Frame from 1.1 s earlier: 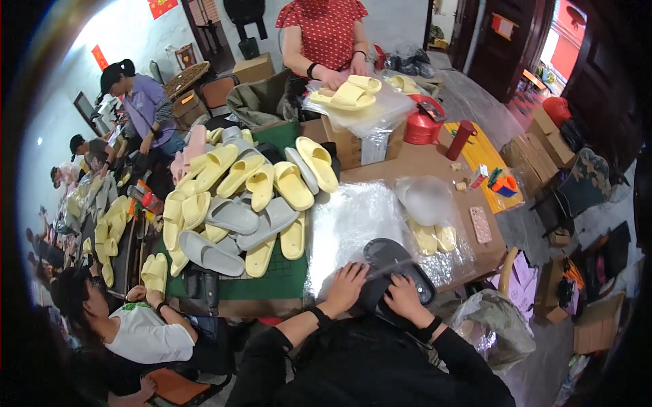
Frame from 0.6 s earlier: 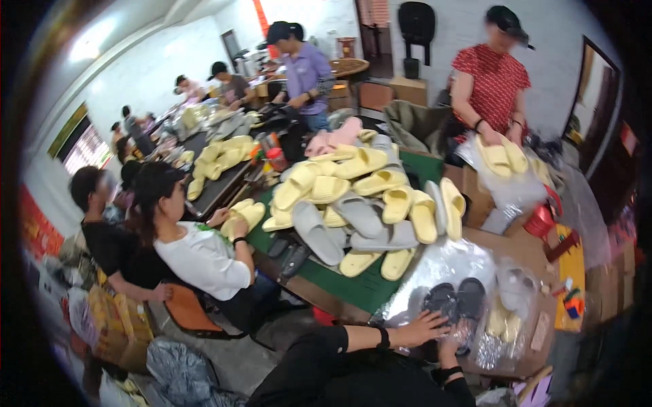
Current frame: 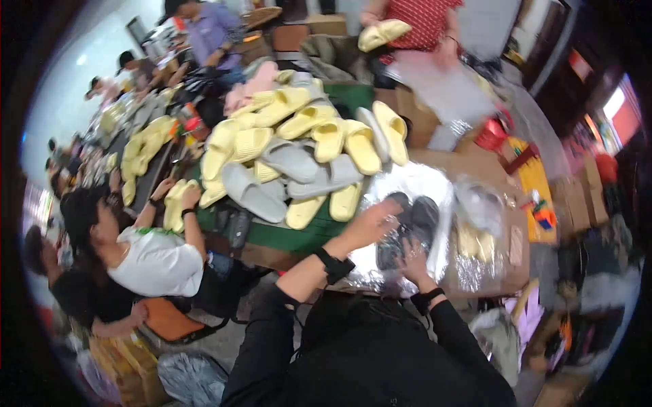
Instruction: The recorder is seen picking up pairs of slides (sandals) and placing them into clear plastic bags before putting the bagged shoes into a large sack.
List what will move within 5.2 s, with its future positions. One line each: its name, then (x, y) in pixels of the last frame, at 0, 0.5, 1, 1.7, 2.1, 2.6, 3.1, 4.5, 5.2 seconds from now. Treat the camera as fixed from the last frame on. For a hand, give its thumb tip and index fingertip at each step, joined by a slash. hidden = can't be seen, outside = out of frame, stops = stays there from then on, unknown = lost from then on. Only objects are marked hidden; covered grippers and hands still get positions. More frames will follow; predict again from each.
left hand: (395, 227)/(399, 212) (411, 201)/(423, 194) (387, 211)/(430, 222) (418, 342)/(434, 333) (421, 303)/(439, 294) (390, 217)/(400, 241) (407, 280)/(417, 277) (375, 275)/(381, 248) (381, 250)/(379, 256)
right hand: (395, 260)/(404, 244) (360, 283)/(350, 251) (363, 273)/(354, 261) (347, 284)/(340, 282) (349, 274)/(340, 270) (377, 218)/(371, 209) (370, 218)/(366, 213) (390, 289)/(392, 282) (421, 258)/(411, 248)

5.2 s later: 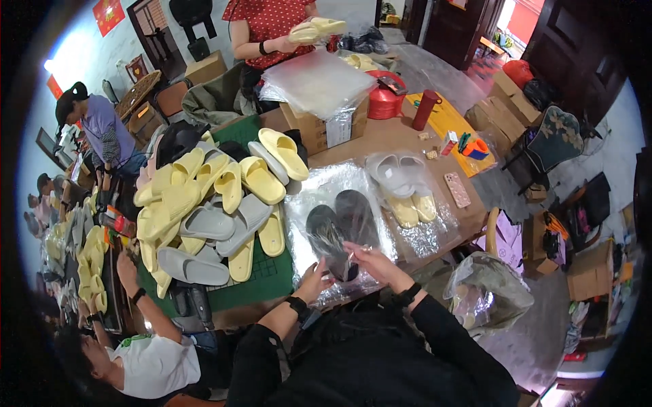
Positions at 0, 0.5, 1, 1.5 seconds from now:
pair of black slides: (341, 232) (325, 248) (296, 268) (319, 248)
clear plastic bag: (339, 234) (337, 244) (328, 260) (343, 249)
left hand: (324, 260)/(327, 265) (333, 254)/(336, 246) (313, 264)/(320, 255) (302, 358)/(305, 354)
right hand: (358, 251)/(346, 246) (343, 244)/(334, 243) (335, 303)/(316, 259) (346, 252)/(345, 236)

